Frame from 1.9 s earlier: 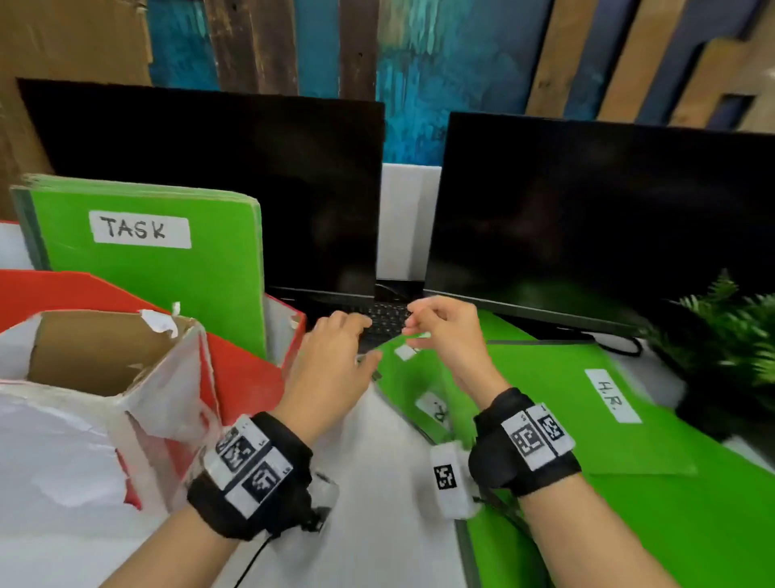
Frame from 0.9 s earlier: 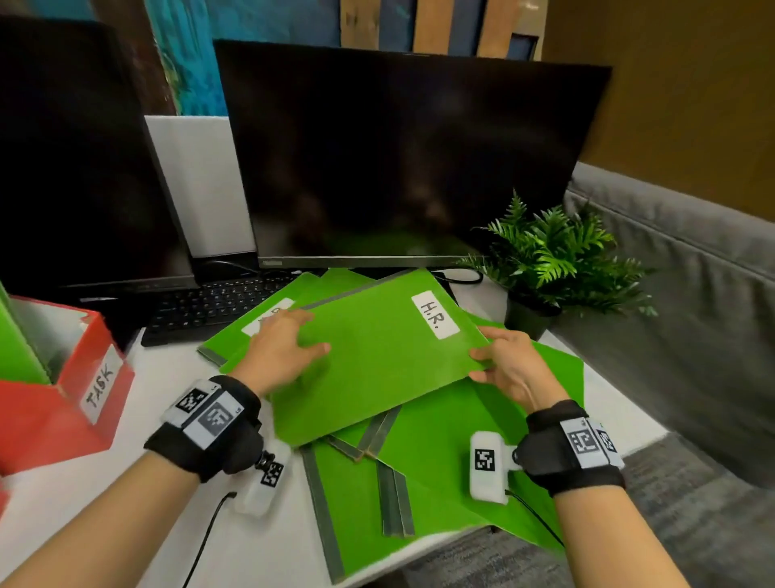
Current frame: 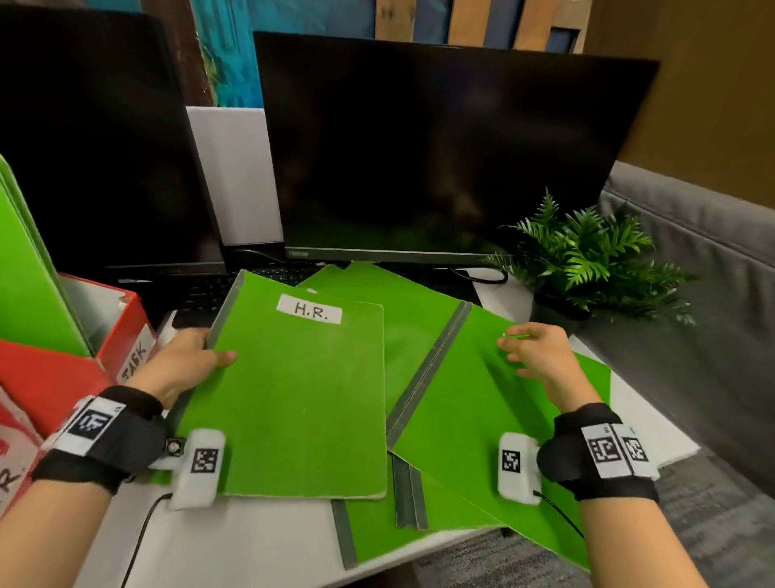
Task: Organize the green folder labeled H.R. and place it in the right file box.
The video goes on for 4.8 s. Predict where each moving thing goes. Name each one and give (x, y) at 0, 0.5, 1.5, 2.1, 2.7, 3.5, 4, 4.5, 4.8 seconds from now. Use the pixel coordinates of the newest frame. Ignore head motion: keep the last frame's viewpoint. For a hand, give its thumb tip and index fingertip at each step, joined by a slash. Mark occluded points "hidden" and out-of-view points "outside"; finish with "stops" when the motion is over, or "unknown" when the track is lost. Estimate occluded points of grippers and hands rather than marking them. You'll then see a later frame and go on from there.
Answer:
green H.R. folder: (297, 390) (315, 420) (540, 189) (557, 188) (307, 395) (274, 444) (212, 446) (159, 506) (159, 506)
pair of green H.R. folders: (490, 418) (490, 418) (490, 418) (504, 433) (530, 408) (514, 414) (492, 376) (499, 353) (477, 349)
left hand: (236, 355)/(231, 349) (241, 395)/(240, 377) (401, 470)/(413, 387) (394, 448)/(404, 421) (230, 390)/(209, 357) (366, 442)/(355, 364) (359, 378)/(338, 302) (386, 296)/(383, 321) (377, 333)/(376, 363)
right hand: (497, 341)/(505, 335) (435, 353)/(455, 334) (588, 252)/(611, 238) (600, 253)/(622, 231) (387, 357)/(381, 338) (363, 433)/(377, 406) (417, 323)/(414, 332) (445, 283)/(450, 263) (425, 326)/(428, 258)

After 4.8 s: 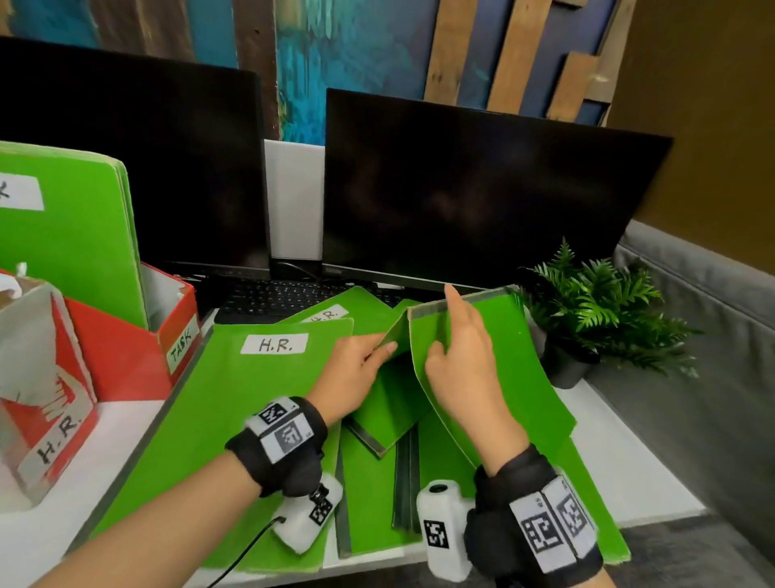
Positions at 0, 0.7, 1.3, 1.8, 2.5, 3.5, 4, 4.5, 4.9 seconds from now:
pair of green H.R. folders: (484, 370) (434, 299) (392, 256) (496, 191) (259, 460) (242, 481) stops
green H.R. folder: (375, 364) (375, 364) (375, 364) (375, 364) (375, 364) (372, 353) (467, 352) (456, 270) (309, 282)
left hand: (396, 344)/(392, 370) (377, 294)/(397, 279) (271, 202)/(311, 196) (330, 242)/(291, 187) (206, 405)/(181, 400) (240, 430)/(198, 384) (240, 427)/(199, 389) (336, 317)/(339, 310) (245, 300)/(254, 299)
right hand: (440, 342)/(449, 284) (375, 327)/(425, 262) (451, 336)/(432, 277) (547, 269)/(560, 253) (354, 404)/(385, 370) (437, 369)/(440, 373) (550, 308)/(541, 310) (555, 294)/(559, 291) (445, 332)/(464, 303)

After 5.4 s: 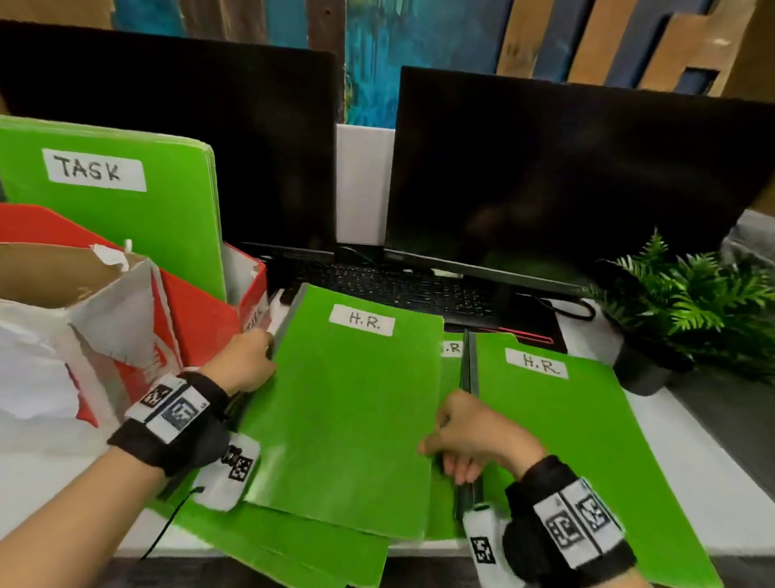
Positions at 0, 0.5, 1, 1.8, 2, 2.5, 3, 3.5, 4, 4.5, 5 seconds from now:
green H.R. folder: (351, 412) (342, 448) (342, 448) (342, 448) (342, 448) (342, 448) (342, 448) (342, 448) hidden hidden hidden
green H.R. folder: (575, 443) (575, 443) (547, 446) (533, 376) (525, 380) (512, 419) (528, 398) (399, 420) (335, 540) hidden hidden
green H.R. folder: hidden hidden hidden (443, 388) (435, 384) (448, 318) (404, 295) (231, 127) (383, 375) (344, 453) (336, 449)
green H.R. folder: (448, 412) (448, 412) (448, 412) (448, 412) (448, 412) (448, 412) (448, 412) (448, 412) (448, 412) (448, 412) (494, 433)
left hand: (272, 365)/(270, 359) (302, 404)/(265, 370) (303, 407)/(264, 364) (451, 342)/(461, 348) (442, 344)/(456, 342) (432, 329)/(438, 308) (343, 272)/(341, 254) (78, 124)/(113, 141) (317, 299)/(315, 284) (263, 381)/(260, 363) (364, 433)/(371, 385)
right hand: (418, 447)/(441, 445) (526, 398)/(554, 397) (593, 447)/(633, 433) (607, 373)/(597, 349) (596, 376)/(584, 358) (570, 382)/(570, 381) (611, 374)/(602, 366) (480, 376)/(488, 384) (491, 395)/(475, 393) (515, 406)/(549, 395) (541, 421)/(567, 413)

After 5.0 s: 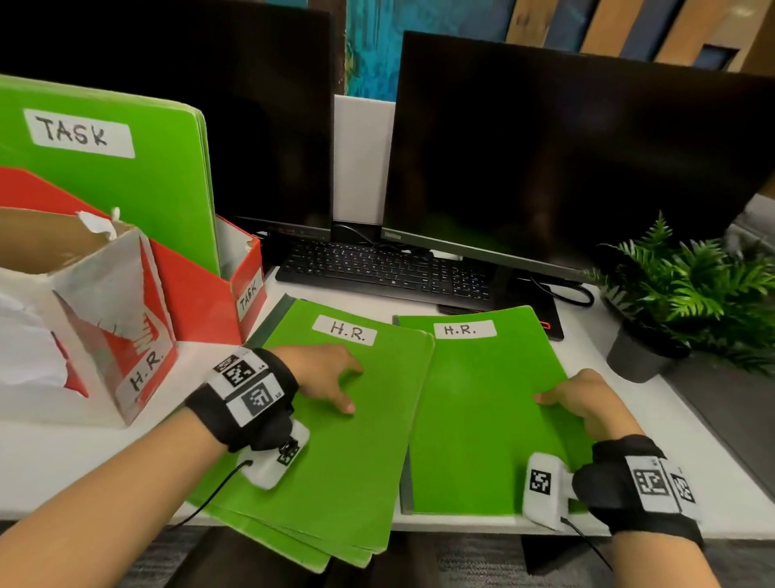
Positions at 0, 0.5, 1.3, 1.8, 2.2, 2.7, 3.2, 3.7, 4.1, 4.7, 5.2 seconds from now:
green H.R. folder: (484, 412) (566, 295) (475, 300) (502, 294) (485, 333) (352, 411) (333, 512) hidden hidden hidden hidden
green H.R. folder: hidden hidden (391, 327) (384, 308) (324, 223) (257, 136) (363, 371) (339, 429) (334, 427) (367, 401) (415, 319)
left hand: (355, 411)/(365, 364) (371, 416)/(366, 367) (397, 283)/(411, 277) (349, 255)/(364, 240) (258, 190)/(250, 199) (110, 94)/(77, 56) (299, 273)/(294, 264) (298, 375)/(268, 327) (311, 386)/(271, 322) (325, 353)/(321, 346) (344, 273)/(341, 237)
right hand: (534, 404)/(560, 397) (624, 315)/(646, 302) (528, 333)/(536, 306) (578, 320)/(582, 320) (563, 344)/(564, 340) (436, 389)/(456, 405) (437, 360)/(437, 354) (433, 394)/(456, 401) (407, 398)/(428, 408) (439, 374)/(464, 374) (478, 322)/(489, 297)

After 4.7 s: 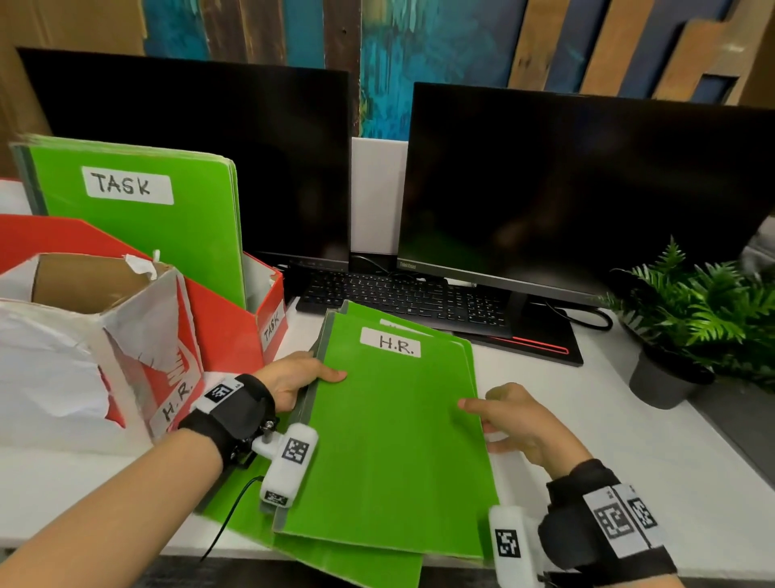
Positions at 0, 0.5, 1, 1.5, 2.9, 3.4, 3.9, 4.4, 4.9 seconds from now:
green H.R. folder: (387, 430) (431, 347) (435, 311) (441, 314) (307, 105) (152, 1) (41, 164) (48, 246) (19, 243)
left hand: (345, 382)/(341, 376) (363, 305)/(360, 271) (375, 291)/(357, 254) (373, 269)/(359, 230) (137, 203)/(109, 173) (129, 293)/(48, 325) (134, 299)/(51, 323) (135, 299)/(52, 327) (201, 264)/(189, 245)
right hand: (458, 402)/(483, 403) (495, 350)/(505, 325) (491, 338)/(507, 305) (498, 334)/(512, 301) (411, 179)/(422, 145) (252, 111)/(264, 81) (136, 206)/(131, 187) (146, 254)/(162, 257) (362, 315)/(371, 311)

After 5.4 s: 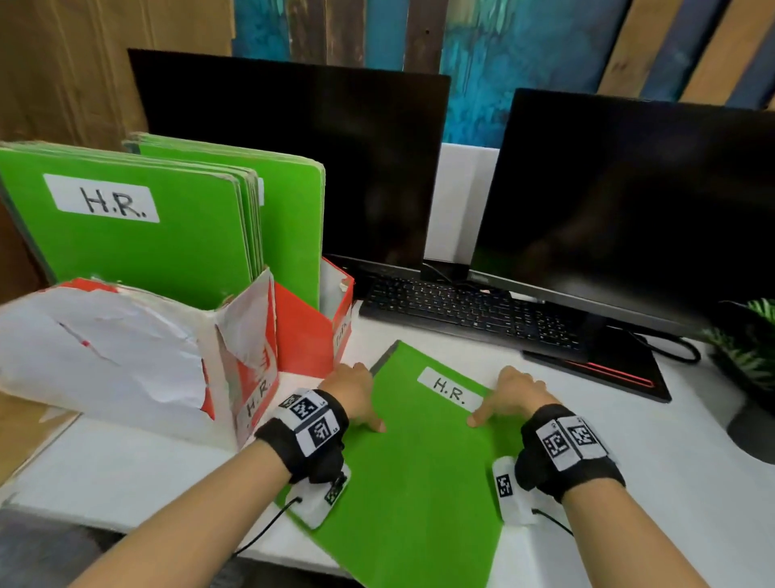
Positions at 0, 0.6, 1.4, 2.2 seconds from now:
green H.R. folder: (418, 467) (438, 368) (470, 148) (171, 81)
left hand: (385, 428)/(360, 381) (375, 296)/(375, 296) (258, 212)/(269, 199) (249, 285)/(230, 305)
right hand: (470, 419)/(505, 385) (500, 342)/(502, 324) (532, 209)/(544, 185) (285, 182)/(283, 162)

